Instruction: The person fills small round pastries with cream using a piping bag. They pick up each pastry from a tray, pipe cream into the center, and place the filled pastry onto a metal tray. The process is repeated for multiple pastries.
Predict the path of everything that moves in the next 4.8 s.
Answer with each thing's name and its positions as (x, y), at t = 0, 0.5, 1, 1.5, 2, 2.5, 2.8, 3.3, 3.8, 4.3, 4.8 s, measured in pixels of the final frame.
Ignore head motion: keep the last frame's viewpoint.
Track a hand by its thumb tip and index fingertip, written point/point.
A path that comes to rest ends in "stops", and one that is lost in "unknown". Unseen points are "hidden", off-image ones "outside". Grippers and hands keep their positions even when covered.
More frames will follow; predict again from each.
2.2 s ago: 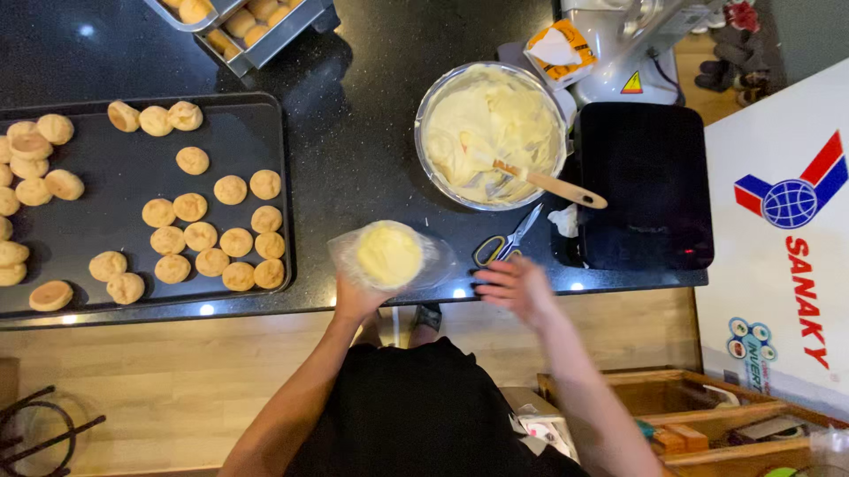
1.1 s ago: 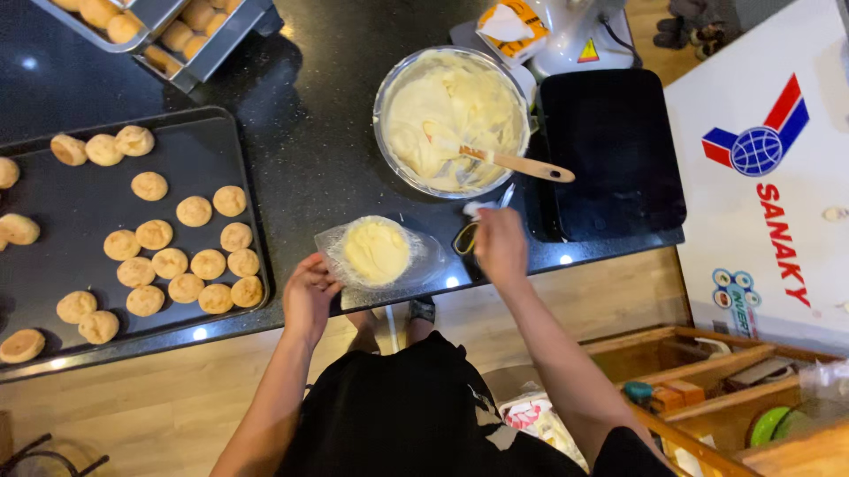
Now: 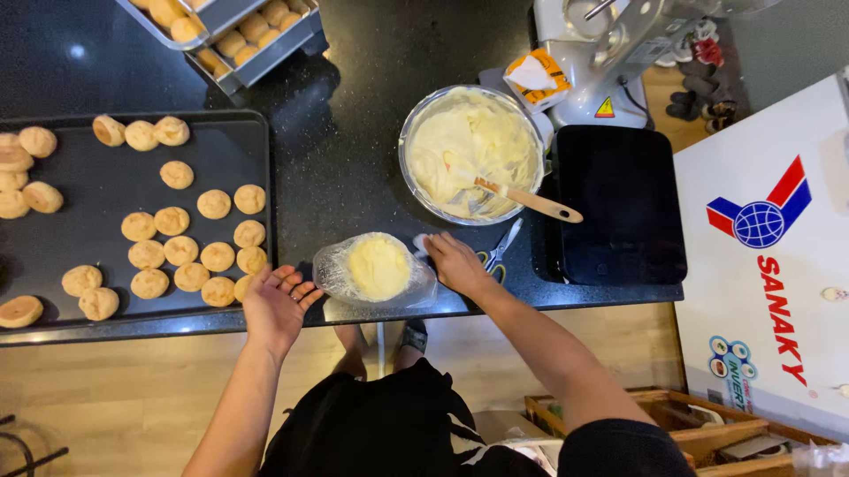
cream-filled piping bag: (377, 266) (377, 266) (377, 266) (377, 266) (351, 269) (359, 244) (380, 259) (407, 251) (436, 207) (487, 127) (445, 156)
crumpled white tissue: (421, 242) (436, 242) (512, 270) (537, 260) stops
steel bowl of cream: (472, 155) (472, 155) (472, 155) (472, 155) (472, 155) (472, 155) (472, 155) (440, 166) (428, 168) (413, 171) (413, 171)
left hand: (267, 266)/(289, 271) (266, 270)/(287, 277) (291, 271)/(307, 280) (300, 265)/(336, 269) (308, 266)/(320, 272) (301, 245)/(294, 258) (347, 253)/(341, 209) (384, 252)/(381, 248) (466, 206)/(474, 148) (525, 74)/(511, 24) (444, 187)/(446, 149)
right hand: (435, 257)/(425, 239) (443, 243)/(442, 240) (514, 271)/(521, 276) (524, 295)/(535, 280) (431, 283)/(426, 284) (499, 270)/(488, 271) (482, 256)/(467, 242) (469, 256)/(469, 235) (437, 230)/(418, 170) (523, 86)/(486, 79) (472, 127)/(457, 110)

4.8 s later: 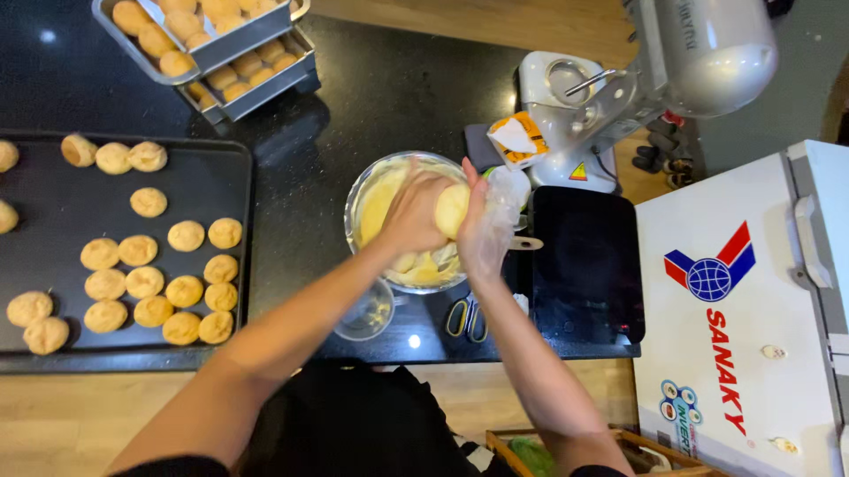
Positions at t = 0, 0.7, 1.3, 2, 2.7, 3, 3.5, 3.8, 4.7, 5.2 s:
cream-filled piping bag: (459, 212) (496, 218) (481, 237) (493, 254) (527, 283) (569, 293) (634, 333) (634, 321) (599, 320) (541, 260)
rectangular metal tray: hidden hidden hidden hidden hidden hidden hidden hidden outside (139, 233)
small round pastry: (147, 203) (147, 203) (146, 191) (196, 194) (191, 178) stops
left hand: (453, 234)/(458, 198) (480, 244)/(495, 208) (181, 207)/(159, 186) (220, 201)/(199, 187) (374, 359)/(379, 363) (383, 344)/(382, 347) (391, 354)/(386, 356) (389, 378)/(383, 378) outside (58, 312)/(52, 317)
right hand: (487, 185)/(472, 162) (545, 196)/(520, 174) (559, 233)/(530, 245) (568, 259)/(535, 236) (573, 296)/(547, 291) (574, 299)/(568, 296) (596, 294)/(585, 294) (595, 289)/(575, 300) (660, 319)/(645, 325) (611, 270)/(599, 280)

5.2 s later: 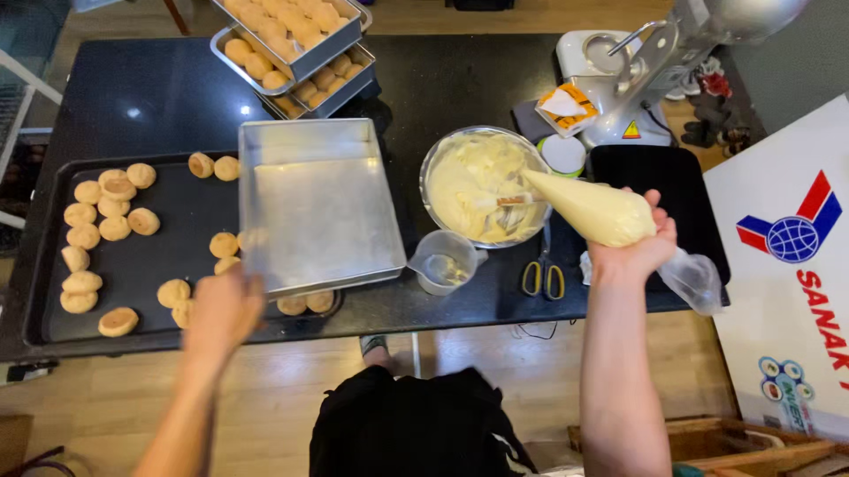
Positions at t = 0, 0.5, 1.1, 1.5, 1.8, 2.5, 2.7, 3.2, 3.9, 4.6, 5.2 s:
cream-filled piping bag: (604, 212) (582, 224) (585, 227) (582, 232) (584, 228) (542, 212) (549, 210) (540, 214) (536, 213) stops
rectangular metal tray: (320, 205) (372, 191) (400, 188) stops
small round pastry: (273, 230) (273, 230) (273, 230) (273, 230) (266, 242) (461, 181) (468, 180) (460, 190) stops
left hand: (255, 274)/(247, 283) (325, 244)/(319, 248) (351, 239)/(340, 247) (270, 233)/(257, 222) (271, 242)/(262, 232) (450, 178)/(457, 167) (458, 186)/(466, 168) (460, 200)/(460, 177) (462, 203)/(462, 183) stops
right hand: (664, 218)/(655, 224) (642, 227)/(630, 228) (631, 228)/(627, 214) (625, 232)/(616, 224) (629, 227)/(620, 225) (600, 194)/(590, 203) (610, 188)/(599, 207) (597, 183)/(592, 207) (593, 183)/(586, 206) (596, 190)/(589, 211) (598, 200)/(588, 215)

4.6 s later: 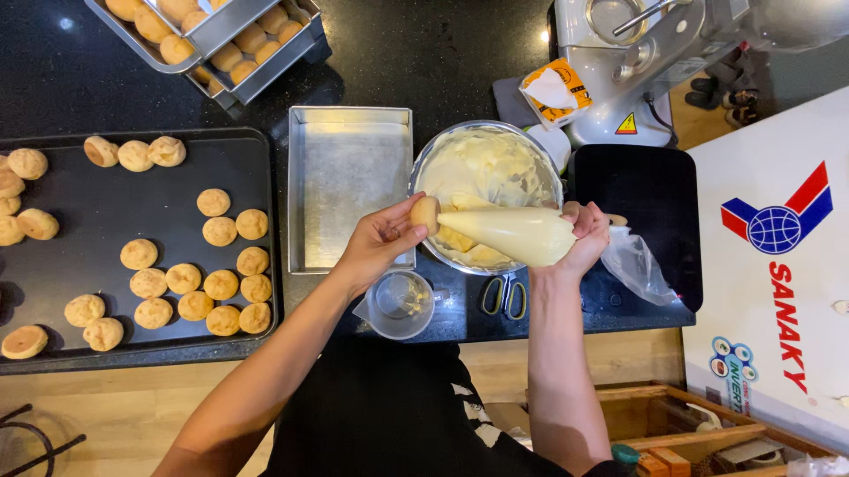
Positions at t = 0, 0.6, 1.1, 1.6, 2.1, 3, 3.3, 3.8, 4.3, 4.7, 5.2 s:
cream-filled piping bag: (520, 235) (514, 233) (535, 235) (542, 242) (549, 248) (559, 224) (547, 213) (516, 227) (469, 227) (481, 240) (477, 239)
small round pastry: (424, 215) (421, 210) (389, 194) (406, 166) (383, 165) (390, 144) stops
small round pastry: (138, 253) (138, 253) (138, 253) (138, 253) (138, 253) (138, 253) (108, 288) (179, 244) (350, 212) (367, 223) (367, 227)
left hand: (424, 231)/(425, 195) (423, 221)/(423, 194) (389, 196)/(388, 179) (412, 176)/(405, 155) (378, 154)/(383, 156) (193, 255)/(177, 246) (138, 268)/(111, 261) (181, 242)/(174, 235) (334, 219)/(348, 190) (367, 240)/(372, 201) (368, 241)/(374, 205)
right hand: (593, 206)/(580, 235) (593, 215)/(579, 236) (611, 225)/(597, 247) (621, 234)/(605, 254) (626, 239)/(611, 260) (612, 222)/(611, 232) (601, 209)/(598, 213) (575, 207)/(565, 204) (554, 203)/(540, 224) (569, 198)/(554, 241) (566, 198)/(549, 239)

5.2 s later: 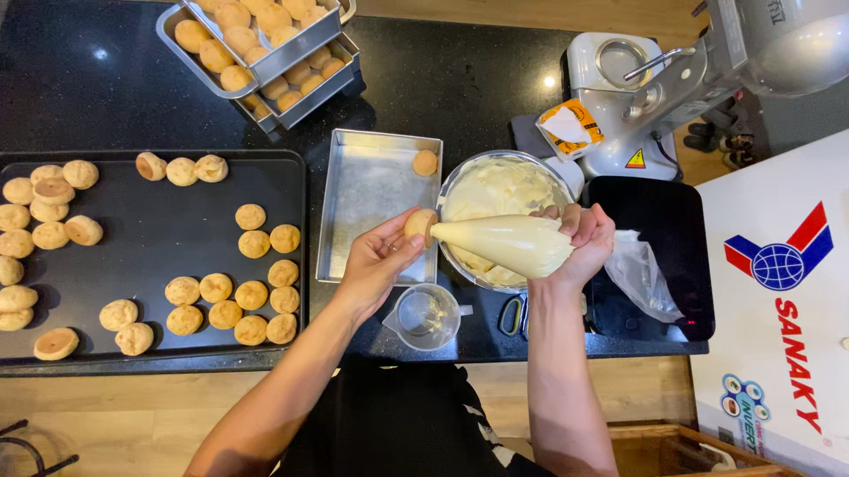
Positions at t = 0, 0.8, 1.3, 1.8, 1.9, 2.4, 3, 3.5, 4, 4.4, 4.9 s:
cream-filled piping bag: (515, 244) (519, 241) (527, 236) (568, 263) (576, 270) (582, 254) (553, 239) (491, 228) (503, 241) stops
small round pastry: (421, 227) (428, 225) (430, 217) (400, 169) (409, 165) (403, 156) stops
small round pastry: (249, 217) (249, 217) (249, 217) (249, 217) (249, 217) (256, 216) (264, 215) (384, 209) (410, 223) (413, 230) (418, 231)
left hand: (419, 240)/(422, 211) (422, 231)/(428, 209) (416, 215)/(428, 203) (401, 170)/(392, 173) (409, 171)/(407, 179) (241, 176)/(231, 166) (262, 211)/(256, 201) (375, 212)/(379, 190) (399, 225)/(410, 203) (407, 234)/(419, 211) (411, 233)/(422, 212)
right hand: (598, 208)/(582, 244) (602, 213)/(586, 242) (609, 223)/(595, 242) (644, 257)/(634, 277) (648, 267)/(639, 285) (646, 247)/(640, 266) (613, 232)/(611, 245) (571, 202)/(556, 216) (589, 204)/(574, 240) stops

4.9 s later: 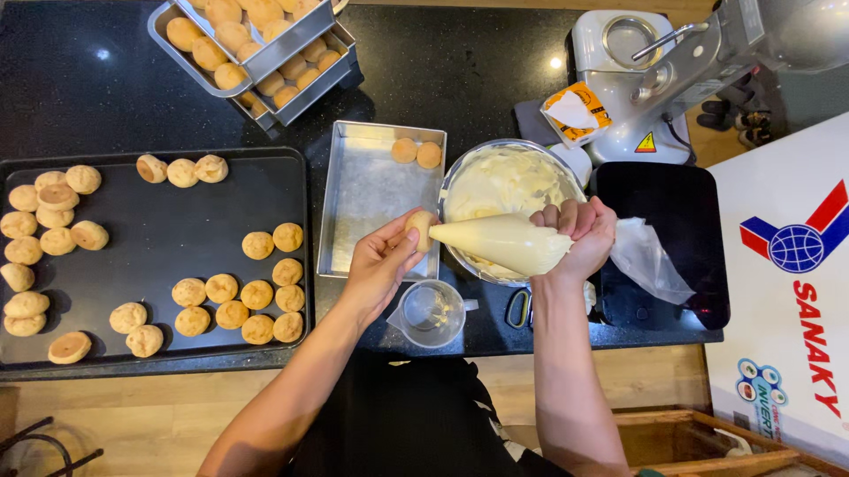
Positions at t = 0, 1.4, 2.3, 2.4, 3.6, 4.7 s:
cream-filled piping bag: (511, 242) (540, 234) (578, 250) (580, 255) (556, 231) (507, 247)
small round pastry: (422, 231) (429, 213) (367, 158) (373, 154) (379, 152) (379, 152)
small round pastry: (222, 288) (222, 288) (222, 288) (222, 288) (223, 289) (415, 229)
left hand: (415, 233)/(426, 211) (415, 213)/(426, 206) (380, 157)/(365, 151) (376, 157)/(364, 145) (231, 289)/(212, 279) (401, 229)/(413, 210)
right hand: (598, 198)/(584, 240) (618, 221)/(608, 242) (657, 244)/(646, 263) (656, 250)/(647, 269) (606, 225)/(604, 237) (590, 222)/(578, 250)

